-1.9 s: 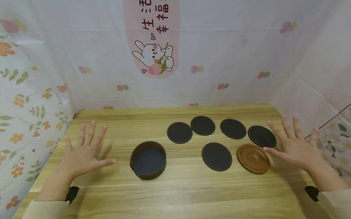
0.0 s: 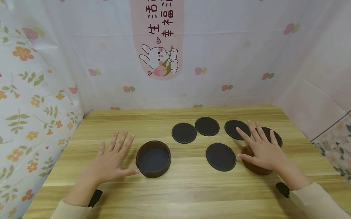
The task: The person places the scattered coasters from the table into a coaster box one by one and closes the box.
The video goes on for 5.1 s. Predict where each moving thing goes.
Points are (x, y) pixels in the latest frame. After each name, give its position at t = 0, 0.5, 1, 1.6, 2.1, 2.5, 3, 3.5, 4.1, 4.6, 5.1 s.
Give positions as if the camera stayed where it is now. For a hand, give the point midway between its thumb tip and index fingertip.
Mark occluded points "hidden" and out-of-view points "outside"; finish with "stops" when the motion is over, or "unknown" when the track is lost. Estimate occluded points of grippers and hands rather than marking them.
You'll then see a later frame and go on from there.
round black coaster: (221, 157) (221, 157) (221, 157) (221, 157) (220, 156) (220, 157) (220, 158) (215, 156) (204, 154) (192, 153) (176, 151)
left hand: (137, 153) (144, 154) (147, 157) stops
right hand: (240, 142) (228, 145) (223, 153) (221, 158) (221, 160) (221, 160) (221, 161) (217, 159) (205, 157) (193, 155) (177, 154)

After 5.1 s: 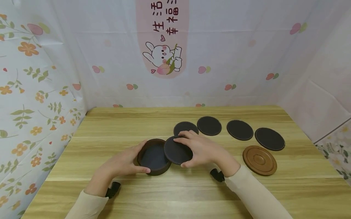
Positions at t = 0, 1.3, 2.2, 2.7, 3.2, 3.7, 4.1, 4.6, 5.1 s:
round black coaster: (178, 150) (153, 155) (155, 158) stops
right hand: (179, 153) (154, 158) (161, 150) (168, 138) (175, 133) (179, 134) (182, 135) stops

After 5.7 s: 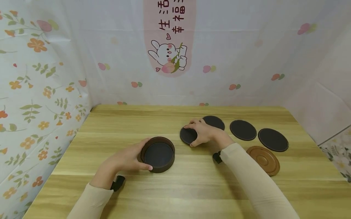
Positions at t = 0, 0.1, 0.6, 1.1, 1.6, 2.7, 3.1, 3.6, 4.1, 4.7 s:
round black coaster: (191, 135) (192, 135) (191, 135) (188, 137) (183, 138) (163, 145) (159, 148) (156, 151) (156, 152) (158, 154)
right hand: (189, 137) (189, 137) (189, 137) (185, 139) (181, 141) (162, 150) (158, 152) (155, 155) (153, 155) (161, 150)

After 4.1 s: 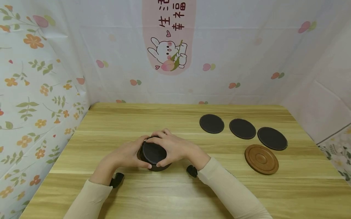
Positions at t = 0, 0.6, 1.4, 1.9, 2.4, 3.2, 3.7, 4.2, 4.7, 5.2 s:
right hand: (153, 154) (160, 149) (187, 129) (198, 125) (204, 121) (208, 124) (208, 125) (209, 126) (210, 128) (210, 130)

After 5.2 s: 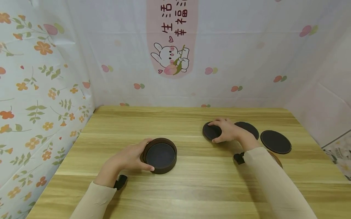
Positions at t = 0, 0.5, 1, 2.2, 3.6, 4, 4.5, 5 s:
round black coaster: (214, 131) (212, 134) (209, 136) (189, 140) (162, 150) (157, 152) (158, 153) (160, 154)
right hand: (212, 133) (210, 136) (207, 138) (187, 144) (161, 155) (156, 157) (156, 158) (164, 153)

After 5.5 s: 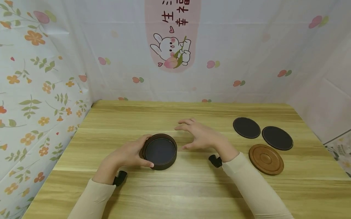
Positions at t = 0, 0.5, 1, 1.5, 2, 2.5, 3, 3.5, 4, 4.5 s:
right hand: (180, 139) (201, 129) (217, 123) (229, 119) (239, 120) (242, 126) (243, 129) stops

